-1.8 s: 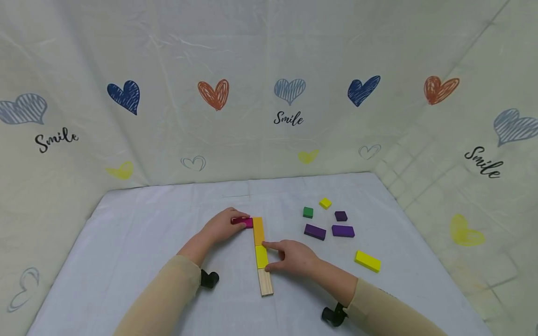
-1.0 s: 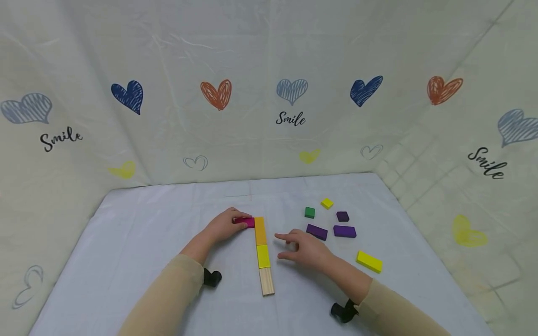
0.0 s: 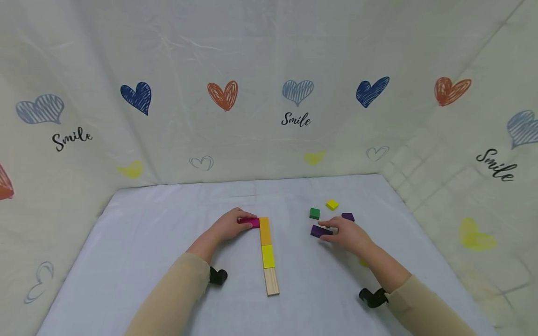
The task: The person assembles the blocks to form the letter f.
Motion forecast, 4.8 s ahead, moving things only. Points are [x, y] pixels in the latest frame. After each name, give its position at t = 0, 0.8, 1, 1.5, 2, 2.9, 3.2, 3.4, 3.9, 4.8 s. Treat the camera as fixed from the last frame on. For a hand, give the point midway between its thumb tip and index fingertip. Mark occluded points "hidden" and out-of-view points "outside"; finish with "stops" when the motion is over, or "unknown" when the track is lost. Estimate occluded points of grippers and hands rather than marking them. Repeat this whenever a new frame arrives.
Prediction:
long purple block: [321, 231] [317, 229] [313, 225] [297, 221] [284, 221] [279, 222] stops
right hand: [327, 232] [323, 230] [320, 228] [303, 223] [289, 223] [283, 223] [284, 222] [288, 222] [309, 226] [361, 246]

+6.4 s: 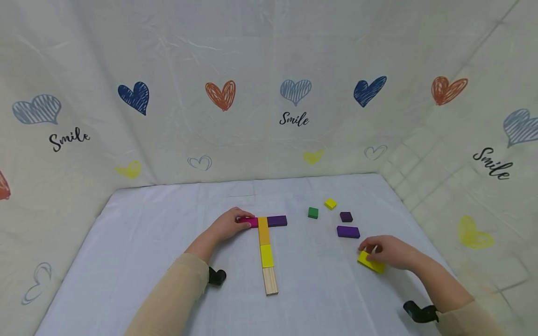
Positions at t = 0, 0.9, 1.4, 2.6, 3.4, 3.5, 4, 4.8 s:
long yellow block: [372, 261] [338, 232] [299, 215] [262, 207] stops
right hand: [371, 257] [343, 224] [305, 207] [268, 200] [267, 205] [267, 206] [267, 206] [292, 204]

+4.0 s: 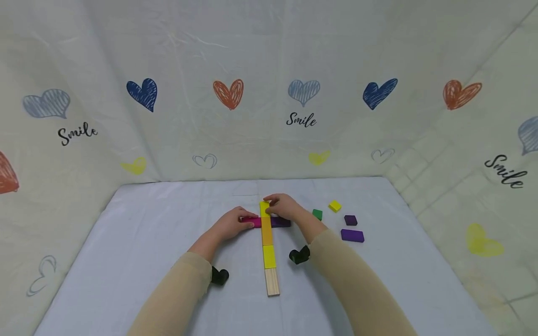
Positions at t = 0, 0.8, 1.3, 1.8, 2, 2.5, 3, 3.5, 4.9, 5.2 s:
long purple block: [352, 235] [352, 235] [352, 235] [352, 235] [351, 235] [351, 236] [351, 240] [339, 226] [275, 192] [271, 190]
right hand: [271, 206] [297, 205] [332, 220] [352, 233] [353, 236] [353, 237] [351, 235] [343, 220] [284, 185] [280, 183]

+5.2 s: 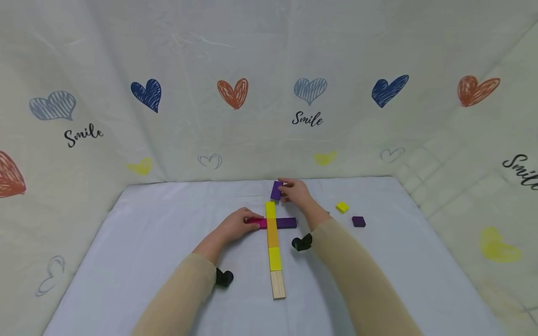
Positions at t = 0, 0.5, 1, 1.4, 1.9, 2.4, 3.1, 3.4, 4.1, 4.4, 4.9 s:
right hand: [286, 183] [282, 185] [283, 189] [284, 191] [284, 191] [284, 190] [291, 190] [301, 196] [329, 212] [328, 217] [332, 218]

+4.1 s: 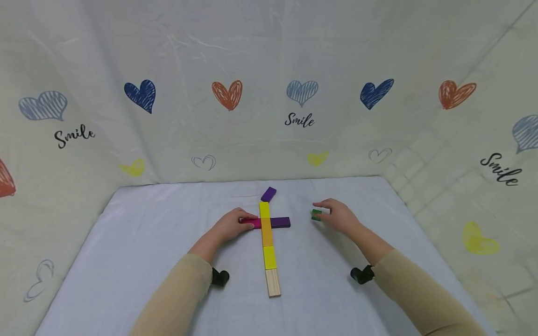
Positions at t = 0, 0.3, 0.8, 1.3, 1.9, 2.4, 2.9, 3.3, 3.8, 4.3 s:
small green block: [316, 215] [316, 215] [317, 216] [317, 216] [316, 217] [312, 210] [300, 198] [289, 190] [283, 189] [280, 188]
right hand: [321, 211] [321, 216] [324, 216] [322, 218] [324, 218] [321, 209] [308, 198] [296, 189] [290, 188] [288, 188]

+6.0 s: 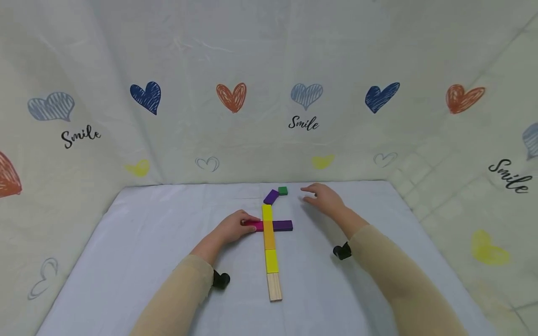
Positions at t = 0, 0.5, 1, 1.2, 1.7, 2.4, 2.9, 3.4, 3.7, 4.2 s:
small yellow block: [338, 209] [338, 209] [338, 209] [336, 210] [337, 209] [334, 209] [323, 201] [307, 195] [301, 192] [297, 189]
right hand: [310, 195] [338, 204] [344, 209] [344, 210] [343, 211] [342, 210] [331, 202] [315, 196] [309, 193] [303, 190]

